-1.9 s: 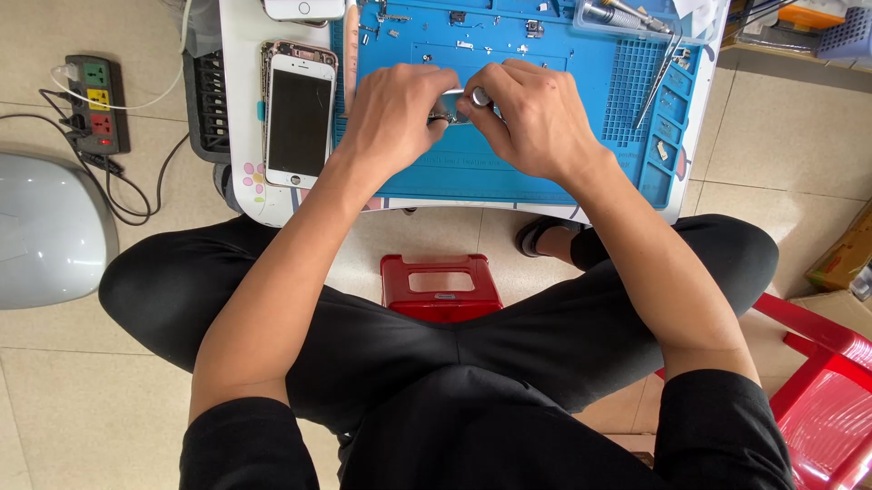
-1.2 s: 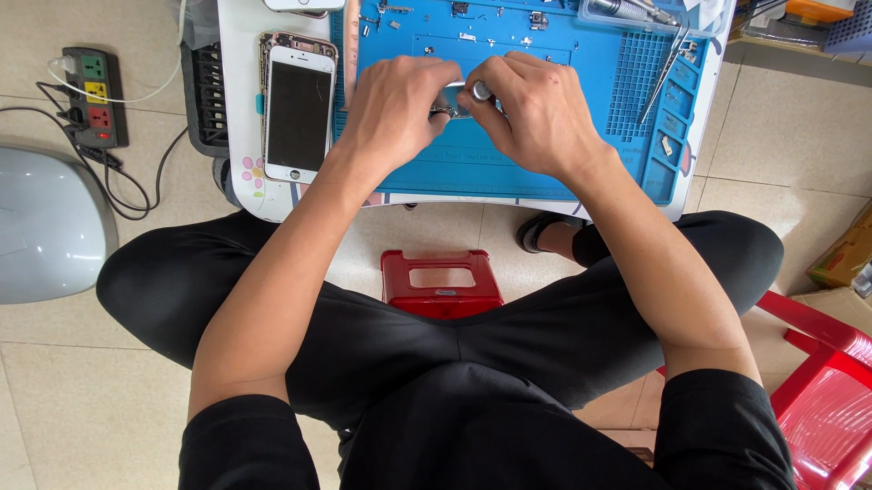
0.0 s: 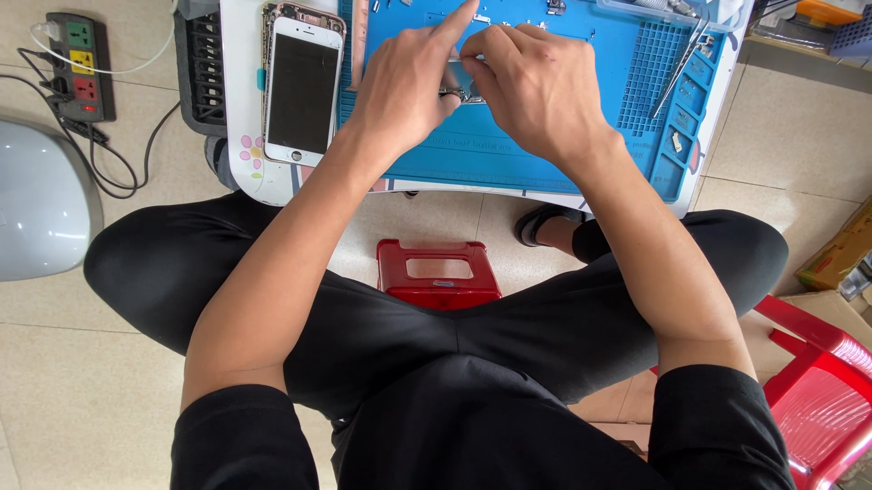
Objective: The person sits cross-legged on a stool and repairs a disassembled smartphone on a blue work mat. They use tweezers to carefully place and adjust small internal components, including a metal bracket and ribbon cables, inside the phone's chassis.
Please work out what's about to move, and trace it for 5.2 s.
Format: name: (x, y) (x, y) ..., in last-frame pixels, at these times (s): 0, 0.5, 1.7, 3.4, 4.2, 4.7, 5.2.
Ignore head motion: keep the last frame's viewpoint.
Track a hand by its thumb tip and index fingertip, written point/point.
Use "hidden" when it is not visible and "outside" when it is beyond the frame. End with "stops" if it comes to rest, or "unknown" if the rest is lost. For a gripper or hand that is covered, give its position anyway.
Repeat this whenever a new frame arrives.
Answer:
silver phone chassis: (463, 82) (462, 77) (462, 77) (497, 77) (501, 80) (499, 71) (497, 71)
left hand: (450, 96)/outside (458, 98)/outside (451, 94)/outside (451, 97)/(442, 84) (441, 101)/(438, 86) (452, 109)/(454, 58) (453, 112)/(460, 42)

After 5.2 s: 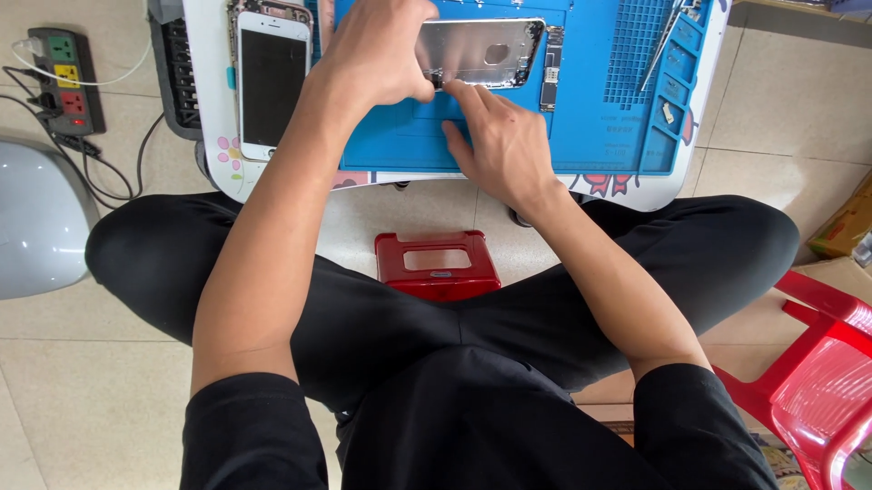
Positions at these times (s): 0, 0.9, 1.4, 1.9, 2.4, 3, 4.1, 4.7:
silver phone chassis: (471, 53) (471, 60) (467, 50) (469, 57) (447, 68) (454, 99) (470, 115) (478, 114)
left hand: (429, 99)/(431, 26) (423, 88)/(430, 39) (422, 86)/(423, 46) (460, 111)/(453, 69) (470, 136)/(422, 69) (467, 131)/(458, 126) (477, 134)/(472, 142) (492, 131)/(493, 138)
right hand: (450, 119)/(451, 87) (464, 134)/(476, 81) (596, 50)/(600, 59) (526, 79)/(533, 67) (476, 97)/(490, 119) (476, 113)/(493, 142) (505, 119)/(489, 114) (516, 113)/(502, 94)

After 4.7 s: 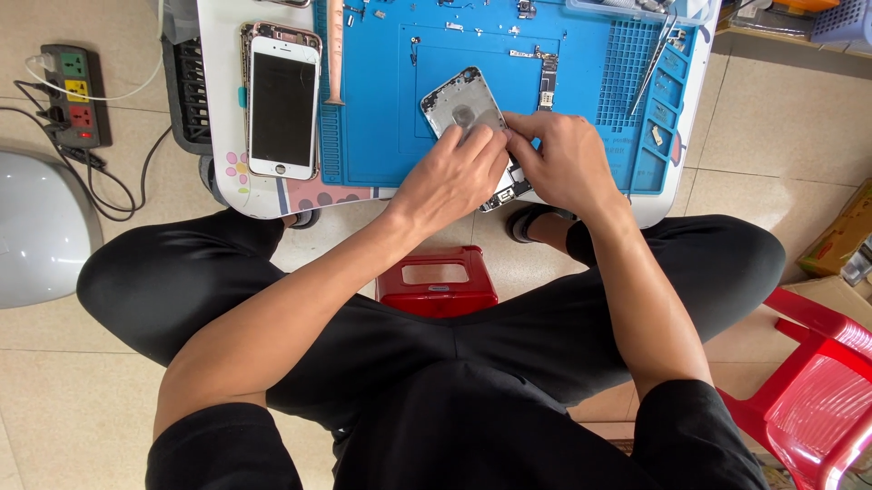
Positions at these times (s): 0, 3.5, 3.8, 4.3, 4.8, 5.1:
silver phone chassis: (474, 133) (448, 113) stops
curved metal tweezers: (653, 67) (665, 49) (681, 66) (609, 86) (548, 128) (544, 127)
right hand: (510, 133)/(497, 114) (656, 75)/(654, 85) (672, 81)/(670, 91) (592, 112)/(579, 107) (495, 140)/(496, 135) (495, 143)/(498, 136)

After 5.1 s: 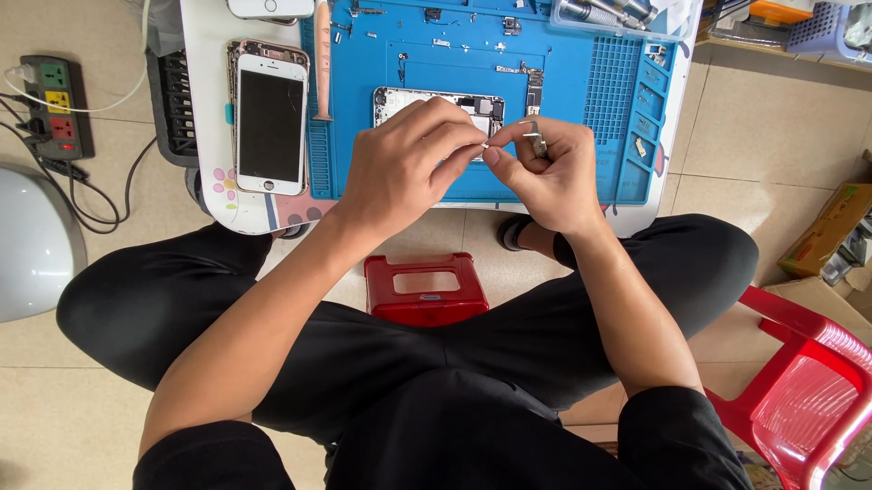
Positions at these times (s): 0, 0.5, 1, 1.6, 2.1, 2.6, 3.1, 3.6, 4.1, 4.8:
silver phone chassis: (444, 109) (444, 109) (444, 109) (444, 109) (444, 109) (432, 129) (438, 133) stops
curved metal tweezers: (535, 139) (510, 127) (503, 135) (502, 134) (491, 136) (448, 157) stops
tiny metal phone component: (485, 144) (456, 115) (460, 119) (461, 121) (451, 126) hidden hidden hidden hidden hidden
left hand: (474, 137)/(477, 144) (451, 109)/(444, 118) (454, 114)/(450, 119) (454, 117)/(450, 121) (423, 158)/(428, 87) (398, 156)/(416, 83) (397, 149)/(417, 98) (385, 135)/(415, 106) (394, 141)/(419, 103) (396, 143)/(420, 101)
right hand: (488, 155)/(491, 149) (514, 126)/(516, 114) (504, 133)/(507, 126) (503, 132)/(503, 129) (493, 135)/(491, 133) (456, 156)/(457, 156) (452, 158)/(453, 157) stops

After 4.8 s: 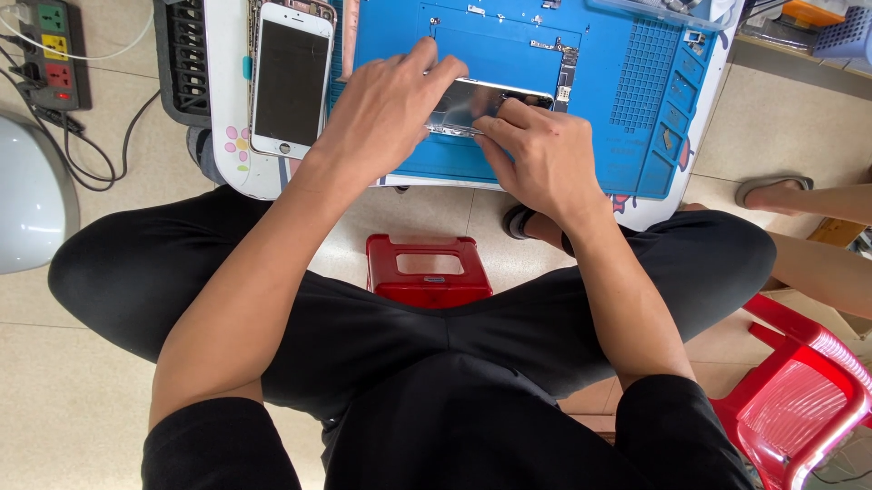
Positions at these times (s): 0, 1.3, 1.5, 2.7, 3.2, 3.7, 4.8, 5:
curved metal tweezers: (471, 131) (467, 132) (468, 133) (498, 121) (536, 101) (541, 99) (552, 90) (543, 93)
left hand: (420, 114)/(451, 70) (415, 105)/(449, 71) (415, 105)/(449, 73) (417, 114)/(462, 51) (429, 125)/(446, 55) unknown
right hand: (479, 129)/(479, 128) (477, 131)/(476, 133) (477, 132)/(477, 133) (495, 122)/(496, 119) (534, 101)/(537, 99) (539, 100)/(545, 94) (551, 96)/(544, 83) (551, 98)/(552, 67)

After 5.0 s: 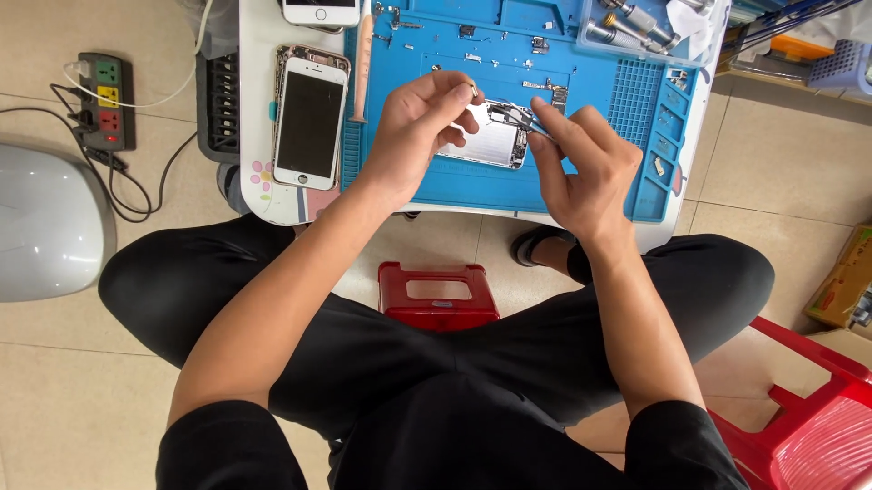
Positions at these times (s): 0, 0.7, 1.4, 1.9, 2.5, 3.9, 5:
curved metal tweezers: (529, 127) (508, 135) (507, 133) (508, 134) (525, 163) (528, 151) (530, 151)
small metal bracket: (474, 91) (476, 101) (479, 108) (478, 119) (487, 160) (482, 140) (483, 149)
left hand: (468, 91)/(475, 93) (469, 102)/(478, 102) (468, 108)/(475, 100) (476, 125)/(484, 108) (488, 166)/(489, 153) (485, 148)/(483, 139) (488, 161)/(480, 152)
right hand: (536, 131)/(535, 104) (517, 138)/(509, 125) (516, 134)/(504, 123) (515, 135)/(507, 128) (531, 159)/(523, 163) (531, 155)/(532, 146) (530, 152)/(524, 153)

